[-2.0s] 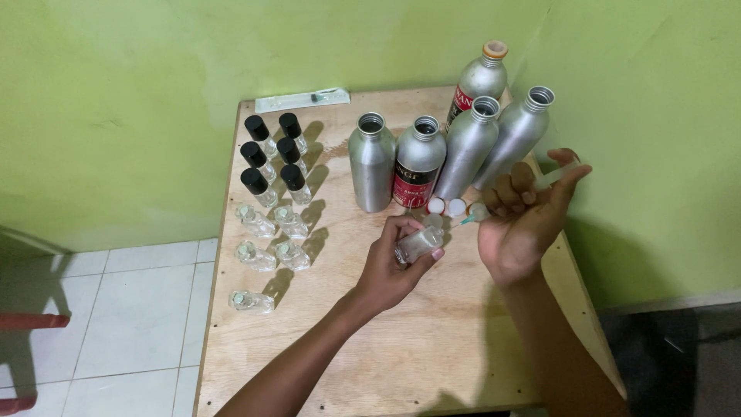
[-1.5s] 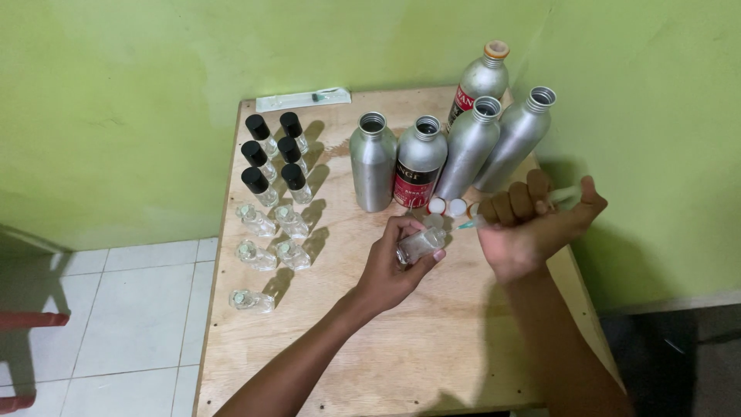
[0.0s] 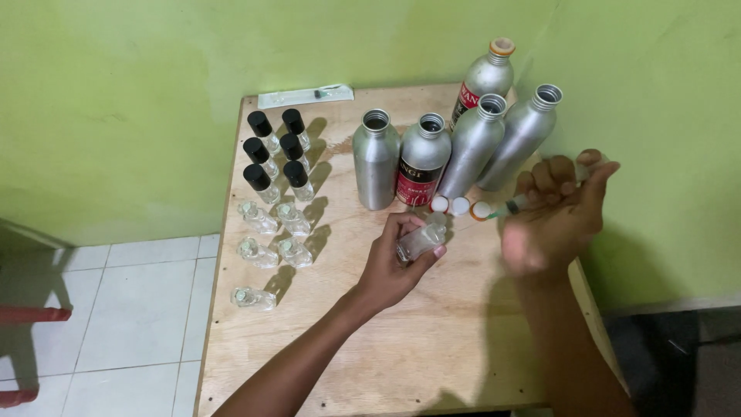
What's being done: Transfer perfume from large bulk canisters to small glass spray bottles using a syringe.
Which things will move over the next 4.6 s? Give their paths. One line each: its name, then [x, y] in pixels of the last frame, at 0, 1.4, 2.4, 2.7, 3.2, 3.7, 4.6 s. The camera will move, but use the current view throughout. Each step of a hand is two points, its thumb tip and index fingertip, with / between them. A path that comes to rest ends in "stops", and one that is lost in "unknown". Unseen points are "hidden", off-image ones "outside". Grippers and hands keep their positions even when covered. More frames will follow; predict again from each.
small clear glass bottle: [420, 241] [423, 243] [417, 229] [411, 228] [411, 231] [404, 230] [400, 227]
plastic syringe with green needle hub: [546, 192] [534, 212] [484, 184] [517, 148] [446, 44] [382, 81] [377, 87]
left hand: [439, 253]/[423, 225] [441, 256]/[426, 229] [435, 236]/[415, 212] [432, 235]/[413, 212] [403, 228]/[425, 228] [394, 223]/[417, 229] [386, 219]/[412, 229]
right hand: [619, 167]/[586, 166] [592, 182]/[565, 207] [529, 166]/[514, 153] [567, 128]/[550, 112] [483, 16]/[461, 11] [390, 53]/[367, 56] [384, 50]/[365, 62]

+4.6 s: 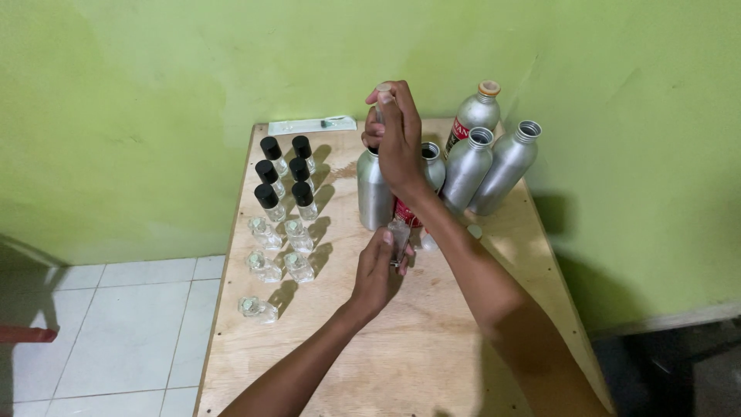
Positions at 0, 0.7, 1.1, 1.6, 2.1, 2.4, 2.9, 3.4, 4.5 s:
plastic syringe with green needle hub: [381, 118] [380, 117] [381, 116] [382, 116] [383, 116] [383, 115] [383, 104] [397, 85] [521, 201]
left hand: [385, 233]/[407, 243] [383, 231]/[406, 240] [384, 231]/[405, 240] [384, 231]/[404, 241] [385, 232]/[403, 242] [384, 231]/[405, 241] [386, 233]/[405, 241] [390, 237]/[403, 242] [397, 230]/[407, 223]
right hand: [387, 89]/[371, 98] [385, 90]/[369, 93] [388, 91]/[371, 94] [389, 91]/[373, 107] [390, 90]/[373, 112] [390, 91]/[373, 113] [388, 107]/[369, 75] [388, 83]/[399, 59] [589, 203]/[527, 176]

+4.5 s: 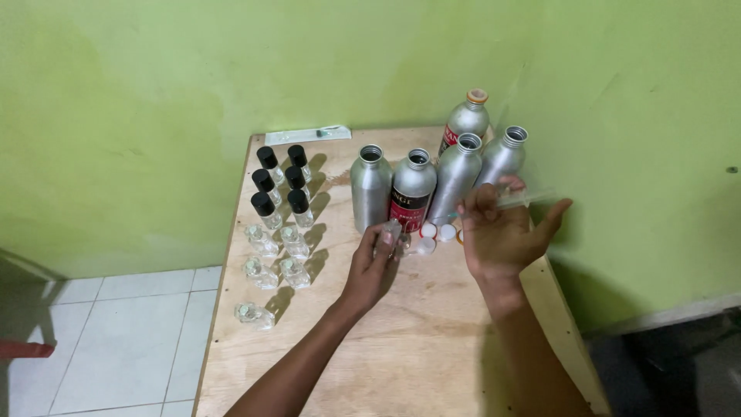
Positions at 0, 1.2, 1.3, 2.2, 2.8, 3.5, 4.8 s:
small clear glass bottle: [389, 239] [410, 249] [412, 249] [415, 252] [417, 254] stops
plastic syringe with green needle hub: [507, 203] [496, 237] [499, 237] [484, 218] [481, 216] [467, 210] [481, 212]
left hand: [390, 234]/[399, 227] [424, 259]/[411, 235] [425, 260]/[411, 237] [431, 262]/[417, 238] [431, 264]/[418, 241] [429, 264]/[416, 242] [433, 268]/[422, 245]
right hand: [571, 204]/[512, 179] [561, 228]/[513, 246] [564, 229]/[517, 247] [534, 206]/[507, 193] [525, 207]/[498, 187] [511, 186]/[483, 184] [534, 182]/[506, 187]

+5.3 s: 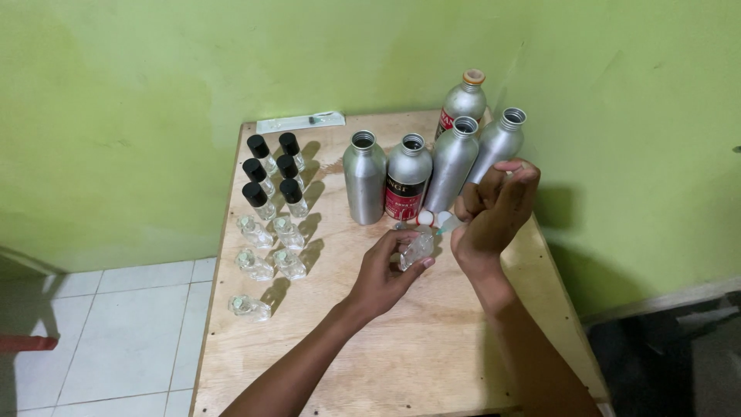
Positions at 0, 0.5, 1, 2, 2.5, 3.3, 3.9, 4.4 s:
plastic syringe with green needle hub: [477, 202] [474, 199] [501, 210] [512, 212] [509, 212] [504, 213] [497, 214] [495, 214]
right hand: [539, 168]/[508, 168] [533, 174]/[492, 147] [567, 185]/[518, 215] [575, 189]/[537, 217] [567, 190]/[535, 219] [564, 190]/[536, 216] [553, 192]/[528, 214] [545, 190]/[523, 211]

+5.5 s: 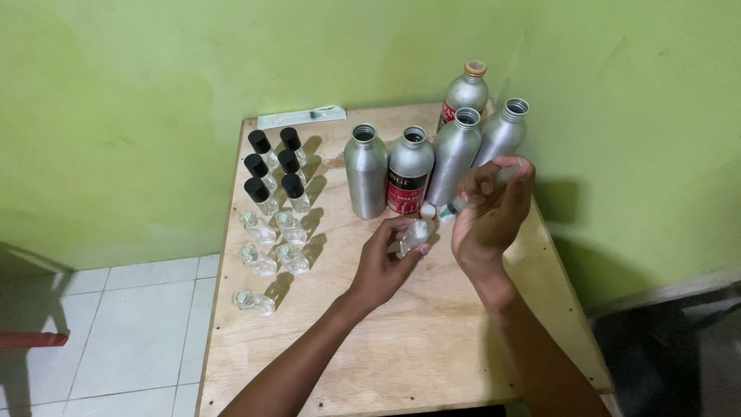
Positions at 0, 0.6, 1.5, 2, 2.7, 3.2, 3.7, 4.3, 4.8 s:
plastic syringe with green needle hub: [479, 191] [481, 190] [497, 204] [496, 208] [501, 206] [498, 206] [500, 207] [503, 138] [452, 96]
right hand: [531, 169]/[501, 163] [538, 170]/[504, 162] [562, 182]/[515, 208] [552, 187]/[519, 211] [558, 186]/[523, 211] [558, 186]/[522, 211] [560, 190]/[523, 212] [572, 106]/[523, 90] [475, 71]/[453, 42]

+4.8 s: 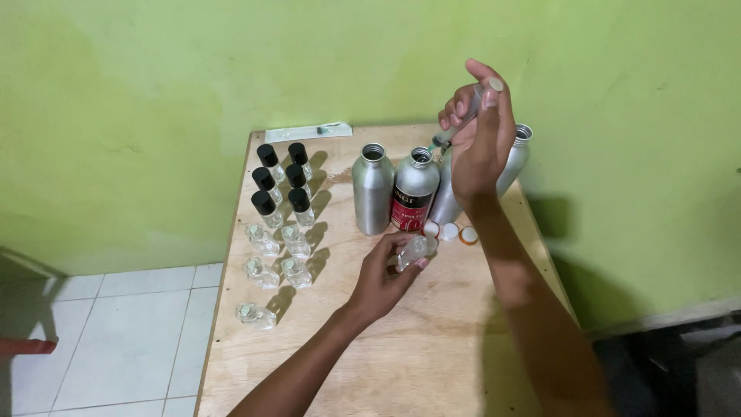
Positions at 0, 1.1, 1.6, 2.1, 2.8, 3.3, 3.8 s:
plastic syringe with green needle hub: [464, 117] [429, 132] [428, 130] [429, 130] [477, 113] [521, 195] [512, 225]
right hand: [489, 94]/[467, 66] [444, 107]/[422, 111] [445, 100]/[426, 107] [443, 100]/[423, 103] [476, 109]/[487, 73] [595, 191]/[538, 179] [582, 209]/[531, 236]

